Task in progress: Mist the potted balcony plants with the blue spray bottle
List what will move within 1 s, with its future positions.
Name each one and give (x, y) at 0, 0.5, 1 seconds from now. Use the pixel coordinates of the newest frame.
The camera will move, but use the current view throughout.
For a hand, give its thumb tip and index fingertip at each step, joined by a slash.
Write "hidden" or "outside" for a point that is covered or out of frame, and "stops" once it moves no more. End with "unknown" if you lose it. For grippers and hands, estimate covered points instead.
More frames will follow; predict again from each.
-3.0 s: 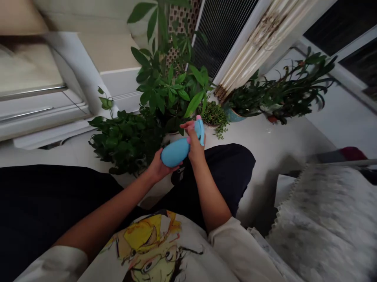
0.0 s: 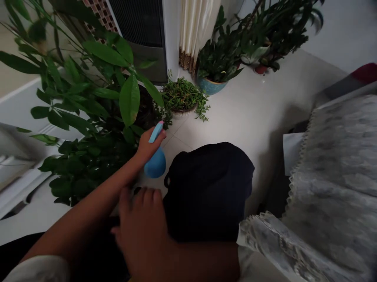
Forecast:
blue spray bottle with pink trigger: (156, 157) (169, 131) (171, 135)
left hand: (165, 131)/(165, 136) (175, 116)/(174, 117) (180, 124)/(178, 123)

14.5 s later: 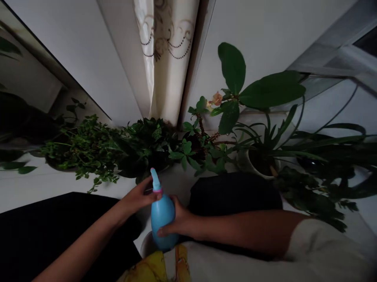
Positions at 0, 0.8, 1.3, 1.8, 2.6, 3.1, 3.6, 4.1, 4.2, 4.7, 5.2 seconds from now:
blue spray bottle with pink trigger: (162, 215) (160, 214) (156, 215) (159, 218) (160, 210) (150, 215) (168, 226) (168, 213) (168, 211) (172, 207) (175, 199)
left hand: (163, 194)/(161, 180) (164, 188)/(163, 185) (162, 189)/(161, 189) (166, 195)/(165, 191) (158, 195)/(157, 183) (152, 230)/(153, 196) (169, 229)/(165, 202) (172, 211)/(166, 186) (173, 210)/(167, 186) (177, 208)/(173, 189) (183, 203)/(179, 181)

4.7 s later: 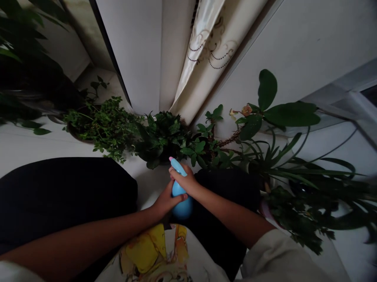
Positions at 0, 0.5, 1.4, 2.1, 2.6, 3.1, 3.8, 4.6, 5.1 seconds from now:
blue spray bottle with pink trigger: (181, 193) (186, 186) (187, 200) (184, 192) (188, 187) (194, 179) (202, 173) (203, 172) (199, 163)
left hand: (185, 194)/(181, 178) (192, 191)/(189, 173) (192, 202)/(192, 190) (188, 197)/(185, 180) (193, 189)/(187, 174) (182, 166)/(186, 168) (182, 173)/(191, 180) (178, 176)/(185, 174) (171, 158)/(180, 161)
right hand: (170, 169)/(171, 173) (180, 163)/(181, 168) (178, 177)/(177, 176) (172, 177)/(172, 176) (182, 171)/(178, 165) (193, 162)/(191, 156) (210, 156)/(208, 146) (216, 155)/(209, 146) (204, 161)/(194, 141)

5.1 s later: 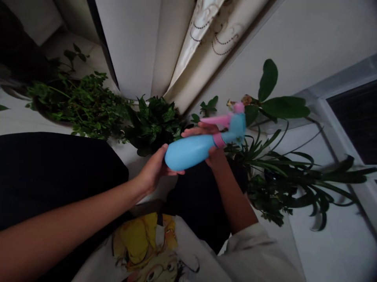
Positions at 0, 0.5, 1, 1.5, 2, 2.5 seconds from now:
blue spray bottle with pink trigger: (197, 147) (206, 106) (199, 115) (167, 176) (169, 180) (179, 172)
left hand: (167, 143)/(175, 147) (172, 118)/(191, 123) (170, 129)/(187, 130) (156, 178)/(161, 181) (164, 188)/(169, 195) (171, 177)/(176, 185)
right hand: (207, 143)/(195, 124) (219, 73)/(214, 81) (217, 93)/(203, 75) (165, 170)/(155, 152) (164, 157)/(162, 159) (177, 148)/(177, 149)

